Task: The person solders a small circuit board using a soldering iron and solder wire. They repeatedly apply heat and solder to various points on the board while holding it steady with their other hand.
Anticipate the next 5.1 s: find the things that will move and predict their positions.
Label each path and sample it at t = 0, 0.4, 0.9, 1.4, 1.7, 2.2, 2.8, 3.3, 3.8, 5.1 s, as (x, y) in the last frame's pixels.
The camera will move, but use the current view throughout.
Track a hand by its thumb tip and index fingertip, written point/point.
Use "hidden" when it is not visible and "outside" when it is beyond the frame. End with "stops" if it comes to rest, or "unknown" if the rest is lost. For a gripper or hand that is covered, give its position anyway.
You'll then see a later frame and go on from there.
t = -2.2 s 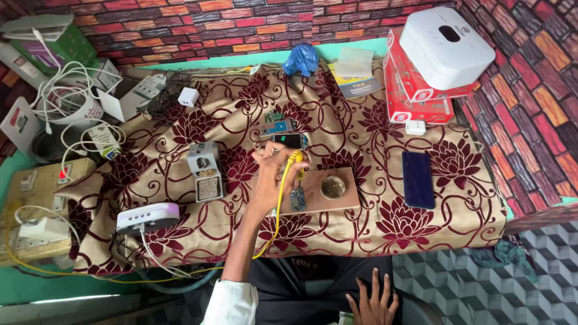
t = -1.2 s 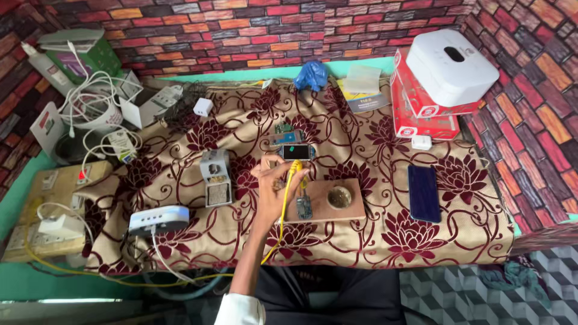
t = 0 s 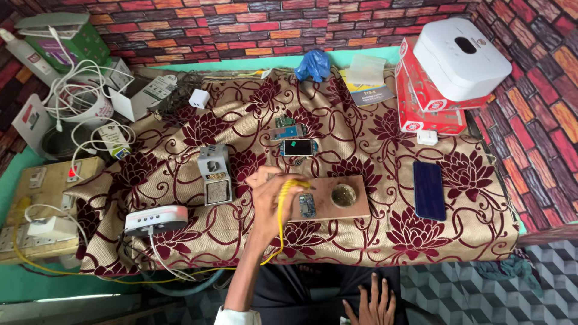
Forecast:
yellow soldering iron: (300, 184) (268, 215) (280, 207) (281, 202) (281, 201) (285, 206) (380, 262) (396, 271) (379, 244) (368, 268)
left hand: (302, 185)/(303, 178) (258, 220)/(260, 208) (269, 207)/(274, 202) (275, 200)/(280, 197) (273, 198)/(279, 195) (281, 200)/(287, 202) (385, 302)/(393, 289) outside/(364, 302) (299, 237)/(289, 220) outside/(327, 262)
right hand: (346, 300)/(363, 283) (346, 300)/(365, 286) (346, 298)/(366, 286) (346, 299)/(366, 287) (345, 300)/(365, 285) (344, 304)/(363, 290) (377, 287)/(389, 278) (390, 254)/(394, 251) (386, 240)/(383, 244) (370, 274)/(373, 264)

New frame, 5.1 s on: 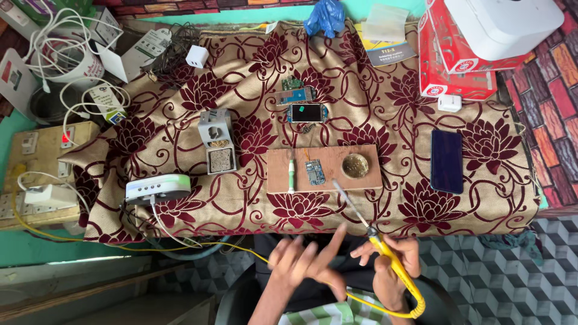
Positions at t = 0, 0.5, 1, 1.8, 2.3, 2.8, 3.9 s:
yellow soldering iron: (380, 246) (397, 230) (406, 228) (417, 234) (412, 232) (410, 233) (378, 193)
green and white screwdriver: (292, 173) (292, 173) (285, 181) (293, 179) (292, 188) (298, 167) hidden
left hand: (348, 304)/(339, 241) (309, 206)/(293, 179) (282, 196)/(280, 184) (283, 179)/(288, 172) (279, 198)/(289, 181) (291, 162)/(296, 156) (292, 173)/(305, 161)
right hand: (382, 251)/(387, 242) (389, 229)/(401, 224) (404, 228)/(412, 222) (416, 234)/(422, 227) (407, 234)/(418, 227) (411, 236)/(415, 225) (388, 189)/(384, 188)

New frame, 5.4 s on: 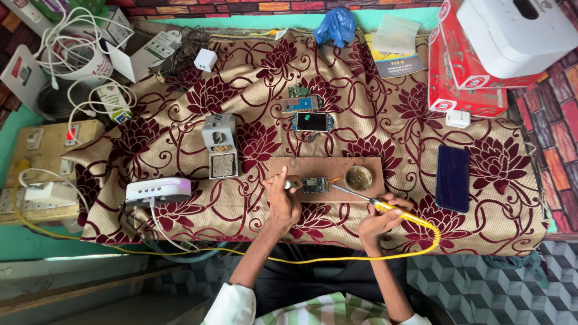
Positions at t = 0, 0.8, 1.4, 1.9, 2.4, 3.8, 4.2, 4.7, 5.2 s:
yellow soldering iron: (384, 207) (379, 210) (366, 183) (365, 196) (366, 198) (387, 202) (383, 204) stops
left hand: (292, 185)/(286, 168) (295, 182)/(289, 168) (293, 184)/(290, 170) (294, 181)/(290, 168) (298, 185)/(288, 170) (296, 183)/(293, 170) (292, 178)/(288, 165) (298, 182)/(297, 168) (300, 185)/(302, 173)
right hand: (402, 211)/(393, 202) (393, 203)/(386, 206) (363, 175)/(367, 174) (357, 192)/(363, 191) (361, 197)/(366, 195) (396, 209)/(395, 199) (393, 208)/(387, 200) stops

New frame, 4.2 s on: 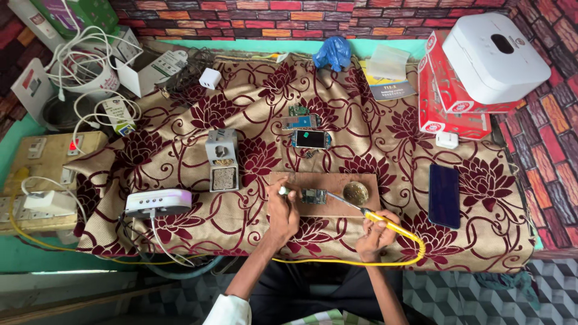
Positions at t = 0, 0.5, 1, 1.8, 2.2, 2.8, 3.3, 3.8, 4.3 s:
yellow soldering iron: (375, 217) (373, 214) (374, 215) (374, 215) (368, 197) (360, 179) (363, 185) (355, 199) (386, 243)
green and white screwdriver: (285, 191) (290, 194) (293, 196) (295, 198) (292, 197) (289, 194) (291, 191) (296, 197) (294, 192)
left hand: (290, 190)/(287, 178) (294, 194)/(294, 181) (296, 198)/(299, 186) (296, 204)/(299, 186) (293, 203)/(292, 176) (292, 198)/(289, 180) (291, 202)/(290, 175) (293, 201)/(301, 185) (291, 200)/(299, 183)
right hand: (384, 221)/(379, 213) (383, 215)/(377, 210) (384, 217)/(379, 212) (382, 215)/(377, 213) (371, 194)/(371, 196) (357, 172)/(361, 180) (361, 181)/(363, 189) (351, 193)/(354, 198) (385, 244)/(394, 241)

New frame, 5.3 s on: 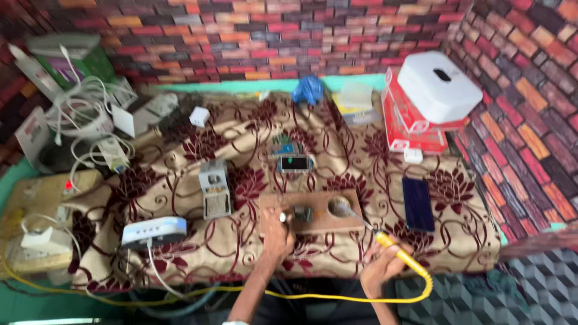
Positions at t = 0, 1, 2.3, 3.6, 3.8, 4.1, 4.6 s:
yellow soldering iron: (385, 240) (346, 224) (346, 213) (351, 209) stops
left hand: (287, 219)/(291, 214) (287, 218)/(291, 216) (290, 219)/(292, 213) (283, 217)/(280, 207) stops
right hand: (391, 244)/(387, 238) (350, 221)/(348, 219) (345, 208)/(346, 211) (353, 202)/(351, 208) stops

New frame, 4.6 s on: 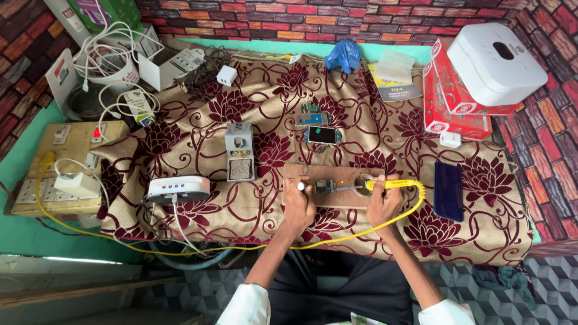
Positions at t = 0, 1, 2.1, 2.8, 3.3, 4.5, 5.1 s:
yellow soldering iron: (377, 185) (386, 205) (390, 221) (390, 217) (400, 220) (415, 225) (416, 230)
green and white screwdriver: (303, 187) (298, 186) (303, 190) (317, 186) (315, 191) (319, 187) (336, 155)
left hand: (308, 187)/(306, 179) (303, 184)/(302, 179) (293, 207)/(307, 201) (309, 209)/(312, 202) (311, 235)/(320, 224) (293, 197)/(303, 186) (314, 158)/(328, 150)
right hand: (379, 179)/(378, 187) (394, 196)/(384, 198) (399, 218)/(395, 218) (401, 215)/(395, 214) (409, 218)/(402, 217) (426, 225)/(420, 223) (426, 230)/(422, 227)

